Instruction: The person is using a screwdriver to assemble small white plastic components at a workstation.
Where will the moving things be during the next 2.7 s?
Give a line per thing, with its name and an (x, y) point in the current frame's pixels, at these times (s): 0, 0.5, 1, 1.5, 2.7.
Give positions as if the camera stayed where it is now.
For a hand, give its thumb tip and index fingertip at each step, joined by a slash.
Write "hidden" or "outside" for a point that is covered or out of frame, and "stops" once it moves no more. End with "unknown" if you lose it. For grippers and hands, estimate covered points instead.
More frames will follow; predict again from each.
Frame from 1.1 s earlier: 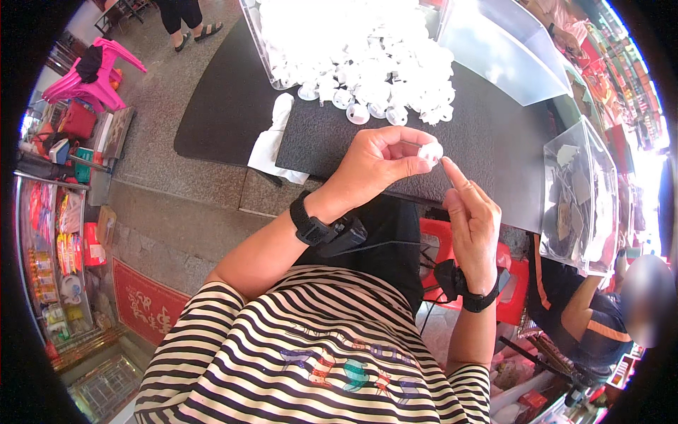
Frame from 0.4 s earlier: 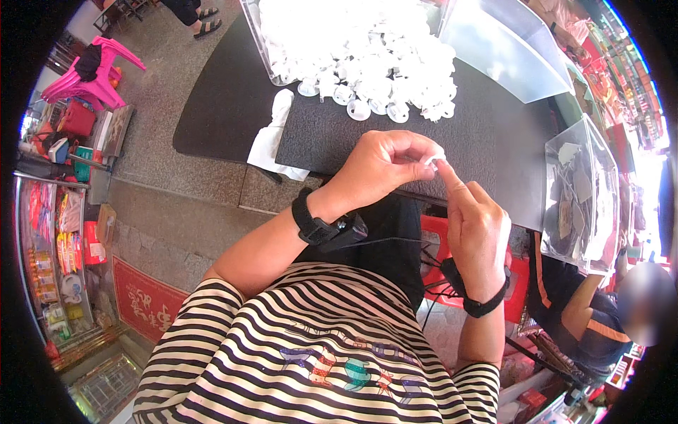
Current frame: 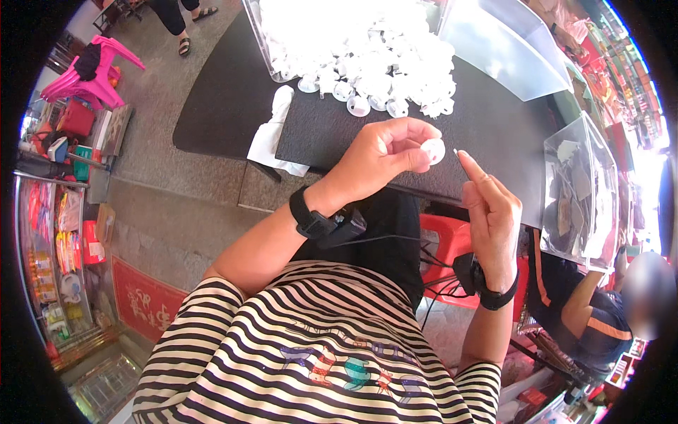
right hand: (468, 188)/(458, 156) (459, 199)/(448, 163) (454, 203)/(437, 162) (452, 204)/(441, 163) (458, 191)/(445, 161)

